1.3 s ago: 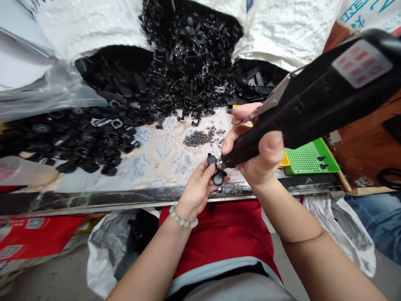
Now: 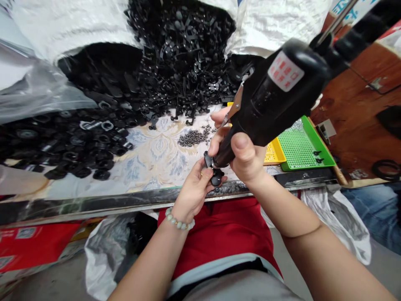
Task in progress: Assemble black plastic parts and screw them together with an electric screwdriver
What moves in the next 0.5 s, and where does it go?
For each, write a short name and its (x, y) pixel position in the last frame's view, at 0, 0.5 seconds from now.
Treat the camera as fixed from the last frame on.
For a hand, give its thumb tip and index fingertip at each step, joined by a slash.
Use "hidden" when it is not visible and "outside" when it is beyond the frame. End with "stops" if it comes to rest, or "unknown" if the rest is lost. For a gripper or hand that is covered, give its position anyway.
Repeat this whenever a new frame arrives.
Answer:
black electric screwdriver: (273, 100) (269, 111)

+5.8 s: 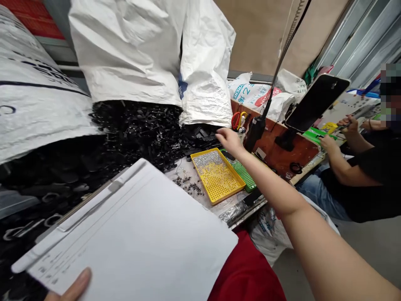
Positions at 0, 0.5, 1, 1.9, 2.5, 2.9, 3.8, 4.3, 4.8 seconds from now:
clipboard with white paper: hidden hidden (157, 243) (138, 253) (138, 261) (146, 256) (137, 252) stops
black pen: hidden hidden hidden (109, 270) (166, 191) (124, 249) (113, 254) stops
right hand: (215, 137)/(214, 135) (237, 117)/(236, 120) unknown

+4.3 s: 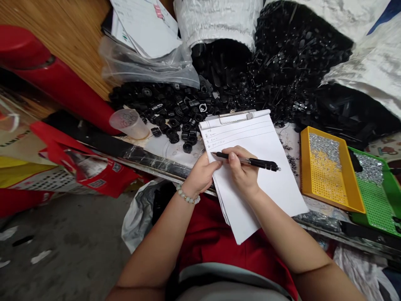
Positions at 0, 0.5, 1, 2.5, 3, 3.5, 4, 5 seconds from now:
black pen: (247, 161) (247, 161) (247, 161) (249, 160) (252, 160) (252, 160) (259, 157) (260, 157)
right hand: (229, 155)/(221, 154) (229, 155)/(221, 155) (230, 155)/(222, 155) (233, 152)/(225, 153) (235, 152)/(227, 152) (237, 152)/(228, 152) (243, 149)/(234, 149) (246, 148)/(236, 149)

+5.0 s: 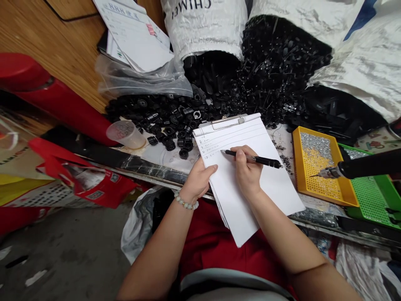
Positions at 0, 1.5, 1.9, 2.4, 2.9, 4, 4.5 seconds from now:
black pen: (253, 159) (288, 145) (253, 166) (241, 169) (240, 169) (241, 170) (241, 172)
right hand: (238, 151)/(230, 152) (276, 139)/(269, 141) (240, 159)/(237, 153) (223, 166)/(218, 163) (223, 166)/(218, 162) (224, 167)/(218, 165) (222, 169)/(217, 168)

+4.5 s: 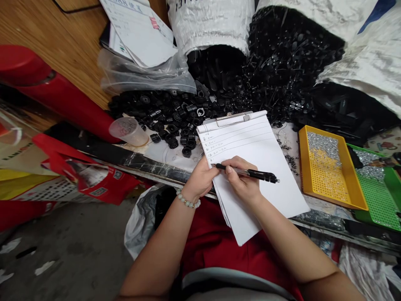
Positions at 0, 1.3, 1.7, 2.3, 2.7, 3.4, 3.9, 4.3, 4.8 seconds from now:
black pen: (246, 172) (251, 166) (251, 167) (252, 167) (252, 166) (252, 167) (252, 167) (251, 167) (258, 166)
right hand: (227, 169)/(221, 168) (232, 162)/(226, 160) (232, 163)/(226, 160) (233, 162)/(228, 160) (234, 162)/(228, 160) (234, 162)/(229, 160) (233, 162)/(227, 160) (234, 162)/(228, 159) (239, 160)/(232, 158)

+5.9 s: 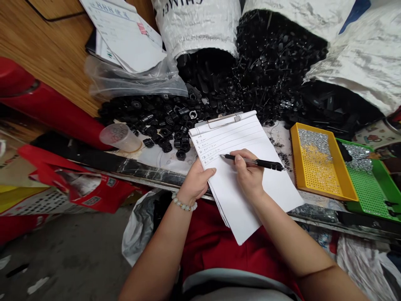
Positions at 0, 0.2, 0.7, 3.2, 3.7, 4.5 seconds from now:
clipboard with white paper: (243, 173) (243, 173) (242, 173) (111, 1) (123, 13) (123, 13)
left hand: (219, 168)/(216, 148) (220, 168)/(216, 147) (219, 168)/(217, 151) (107, 33)/(79, 16) (226, 145)/(230, 142) (213, 178)/(221, 172)

